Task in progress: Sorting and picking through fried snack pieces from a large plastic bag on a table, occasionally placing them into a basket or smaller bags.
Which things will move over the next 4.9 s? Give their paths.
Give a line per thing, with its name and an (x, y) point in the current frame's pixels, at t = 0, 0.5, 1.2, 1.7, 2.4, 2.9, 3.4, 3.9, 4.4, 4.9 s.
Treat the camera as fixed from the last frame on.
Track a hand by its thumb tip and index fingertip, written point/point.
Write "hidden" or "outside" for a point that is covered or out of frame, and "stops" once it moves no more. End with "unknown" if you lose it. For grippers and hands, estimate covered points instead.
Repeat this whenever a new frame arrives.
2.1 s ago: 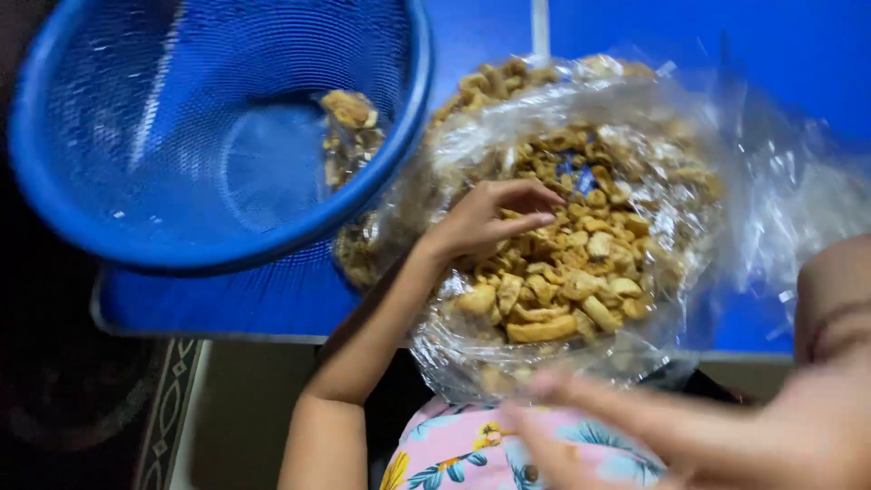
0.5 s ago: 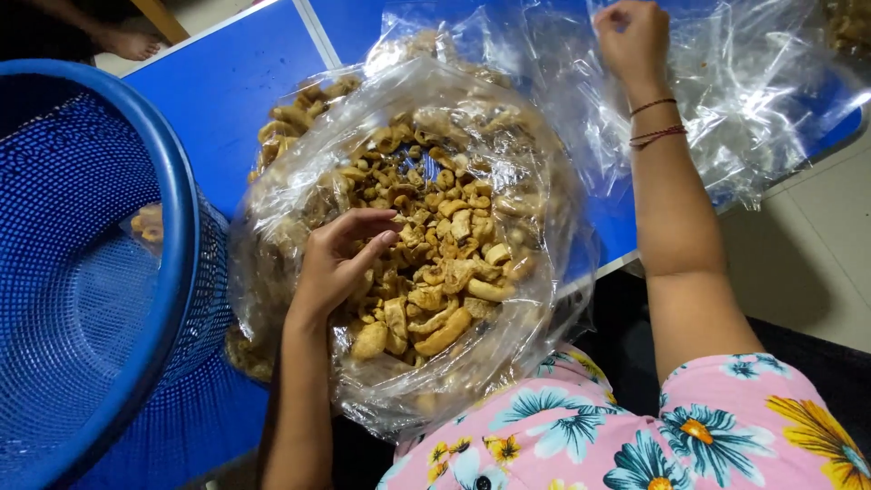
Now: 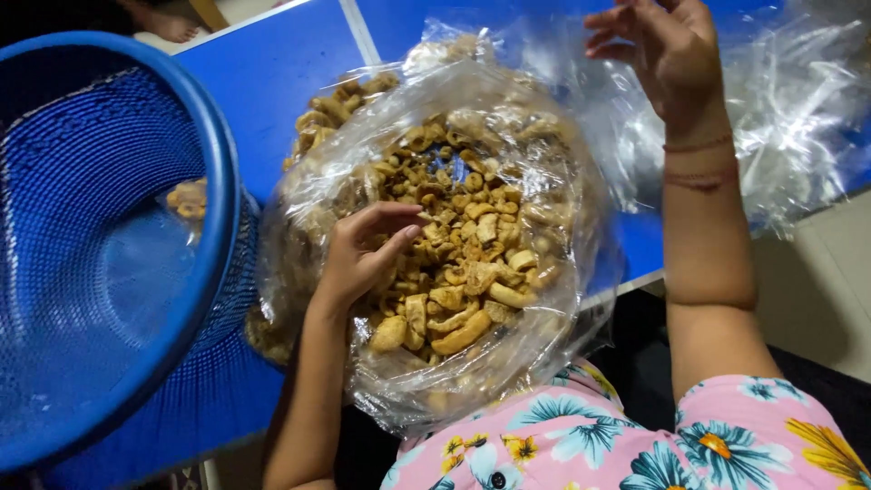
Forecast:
small clear plastic bag: (558, 61) (417, 202) (403, 193) (412, 197) (410, 235) (422, 216) (426, 234) (427, 219) (422, 217) (424, 208)
left hand: (417, 232)/(420, 211) (390, 216)/(384, 191) (365, 202)/(354, 198) (367, 207)/(366, 219) (394, 212)/(382, 196) (390, 208)/(389, 191) (400, 218)/(397, 237) (384, 211)/(388, 198) (386, 215)/(386, 231) (392, 212)/(389, 205)
right hand: (636, 2)/(611, 11) (459, 169)/(445, 174) (454, 183)/(446, 169) (467, 141)/(463, 143) (435, 206)/(428, 203) (439, 186)/(442, 190) (434, 199)/(432, 197) (442, 180)/(444, 180) (438, 183)/(442, 180) (438, 167)/(444, 169)

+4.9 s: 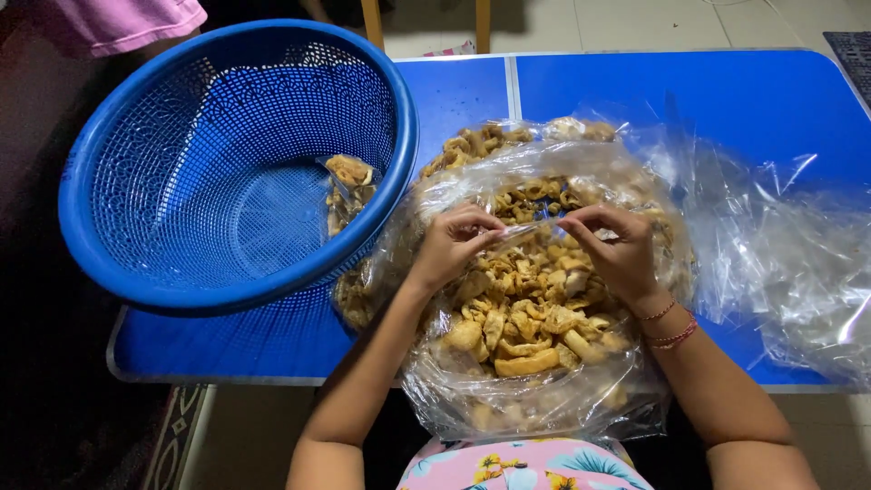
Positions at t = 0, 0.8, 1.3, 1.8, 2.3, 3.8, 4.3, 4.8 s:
small clear plastic bag: (533, 245) (532, 247) (537, 245) (541, 212) (537, 205) (532, 205) stops
left hand: (505, 238)/(505, 232) (507, 238)/(506, 243) (511, 246)/(513, 235) (514, 237)/(512, 223) (527, 242)/(527, 231) (529, 244)/(529, 228) (527, 243)/(526, 228) (523, 240)/(523, 233)
right hand: (559, 216)/(563, 220) (556, 222)/(560, 225) (558, 220)/(562, 221) (529, 269)/(537, 250) (517, 260)/(530, 243) (534, 243)/(535, 238) (536, 241)/(536, 237) (543, 239)/(543, 236)

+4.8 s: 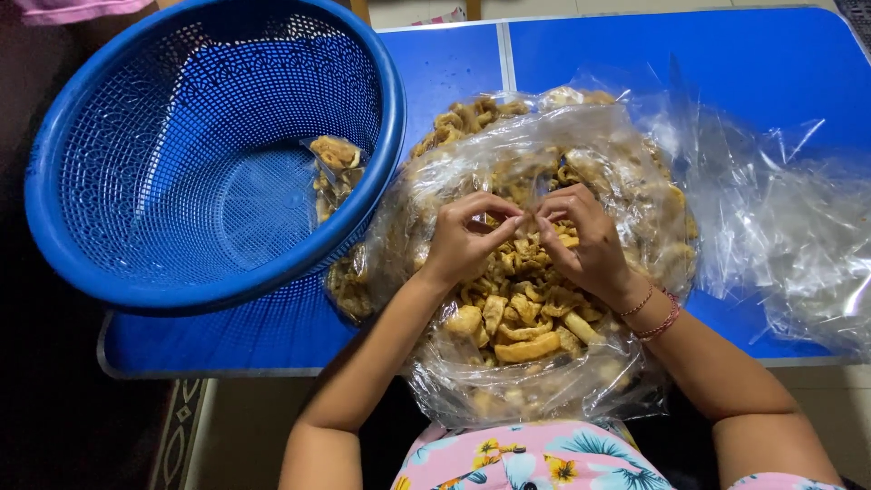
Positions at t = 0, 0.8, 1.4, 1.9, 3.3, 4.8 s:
small clear plastic bag: (528, 186) (514, 191) (519, 192) (512, 203) (469, 200) (472, 207)
left hand: (521, 221)/(521, 214) (532, 234)/(527, 228) (530, 238)/(525, 234) (537, 244)/(527, 237) (502, 219)/(474, 159) (513, 233)/(471, 163)
right hand: (541, 219)/(542, 216) (535, 224)/(548, 219) (542, 217)/(531, 229) (530, 228)/(516, 217) (536, 234)/(538, 210) (565, 212)/(580, 199)

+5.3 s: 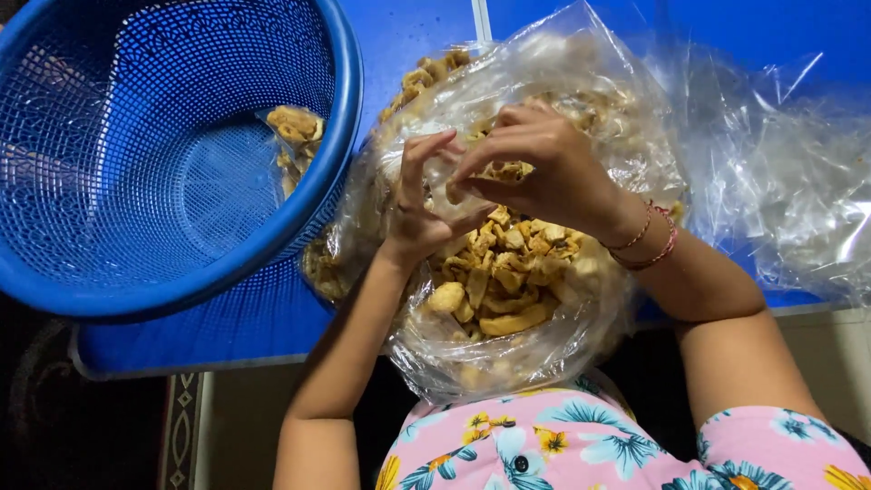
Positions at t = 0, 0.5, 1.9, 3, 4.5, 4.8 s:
small clear plastic bag: (446, 184) (452, 186) (443, 145) (444, 147) (455, 151) (456, 155)
small pale fried snack piece: (457, 188) (451, 191) (416, 157) (415, 158) (430, 165) (437, 168)
short golden fried snack piece: hidden hidden hidden hidden (509, 123) (487, 138)
left hand: (497, 208)/(454, 135) (488, 224)/(448, 128) (408, 155)/(402, 129) (398, 158)/(394, 132) (420, 169)/(412, 143) (434, 177)/(422, 150)
right hand: (471, 182)/(465, 180) (488, 200)/(460, 191) (549, 177)/(523, 157) (517, 229)/(508, 205) (517, 142)/(515, 111) (489, 156)/(495, 126)

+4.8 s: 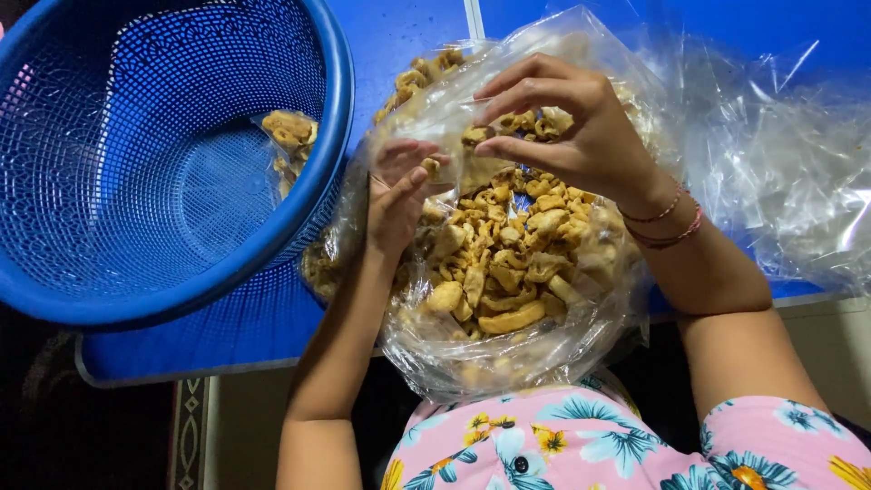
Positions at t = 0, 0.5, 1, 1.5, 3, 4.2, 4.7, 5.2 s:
small clear plastic bag: (449, 152) (457, 163) (467, 187) (477, 170) (444, 143) (462, 141) (467, 150) (483, 166)
small pale fried snack piece: (430, 166) (442, 171) (457, 205) (468, 170) (406, 160) (420, 163) (428, 167) (440, 181)
short golden fried snack piece: (478, 135) (472, 152) hidden hidden hidden hidden hidden hidden
curled fried snack pieces: hidden hidden hidden hidden hidden (586, 90) (469, 154) (478, 174)
left hand: (427, 175)/(415, 149) (438, 174)/(431, 153) (465, 186)/(464, 163) (468, 190)/(467, 147) (419, 176)/(408, 130) (441, 179)/(430, 143) (451, 187)/(435, 148) (468, 200)/(461, 159)
right hand: (480, 152)/(485, 123) (496, 161)/(489, 155) (516, 174)/(484, 176) (541, 155)/(497, 168) (487, 234)/(470, 163) (569, 142)/(590, 72) (537, 137)/(536, 117) (519, 188)/(503, 173)

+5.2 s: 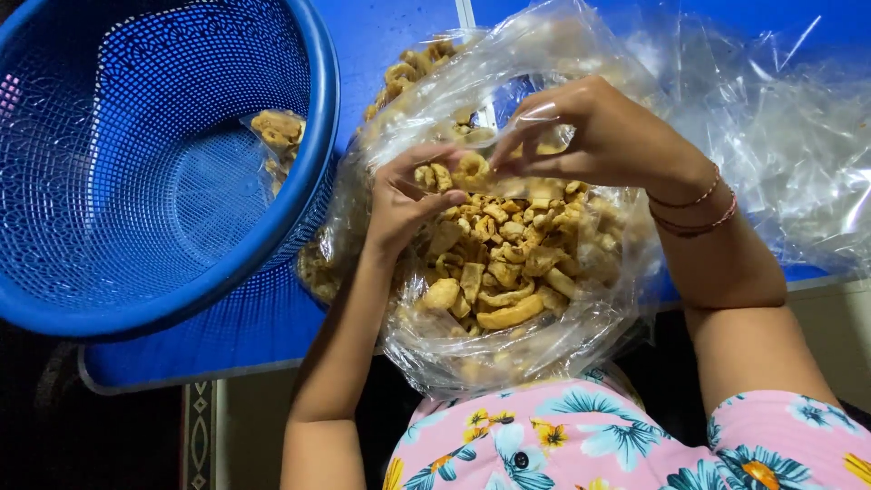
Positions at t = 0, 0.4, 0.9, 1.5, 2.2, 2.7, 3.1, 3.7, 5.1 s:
small clear plastic bag: (474, 161) (462, 172) (435, 132) (438, 135) (440, 155) (439, 160) (442, 156) (438, 159) (417, 120)
small pale fried snack piece: (431, 177) (412, 182) (377, 161) (382, 162) hidden hidden hidden hidden hidden
curled fried snack pieces: (470, 169) (448, 179) (401, 152) (409, 157) hidden hidden hidden hidden hidden
long fried snack strip: (549, 153) (549, 153) (549, 153) (570, 45) (445, 144) (442, 149) (439, 146) (432, 149) (409, 124)
left hand: (461, 196)/(452, 154) (465, 197)/(452, 150) (418, 168)/(405, 120) (411, 162)/(405, 122) (428, 172)/(429, 141) (438, 174)/(435, 135) (434, 172)/(436, 134) (423, 166)/(409, 141) (425, 167)/(381, 98)
right hand: (511, 181)/(494, 167) (517, 176)/(483, 181) (552, 140)/(538, 120) (615, 81)/(608, 37) (492, 150)/(486, 122) (482, 147)/(490, 119) (471, 143)/(483, 116) (472, 155)/(481, 129) (525, 179)/(506, 163)

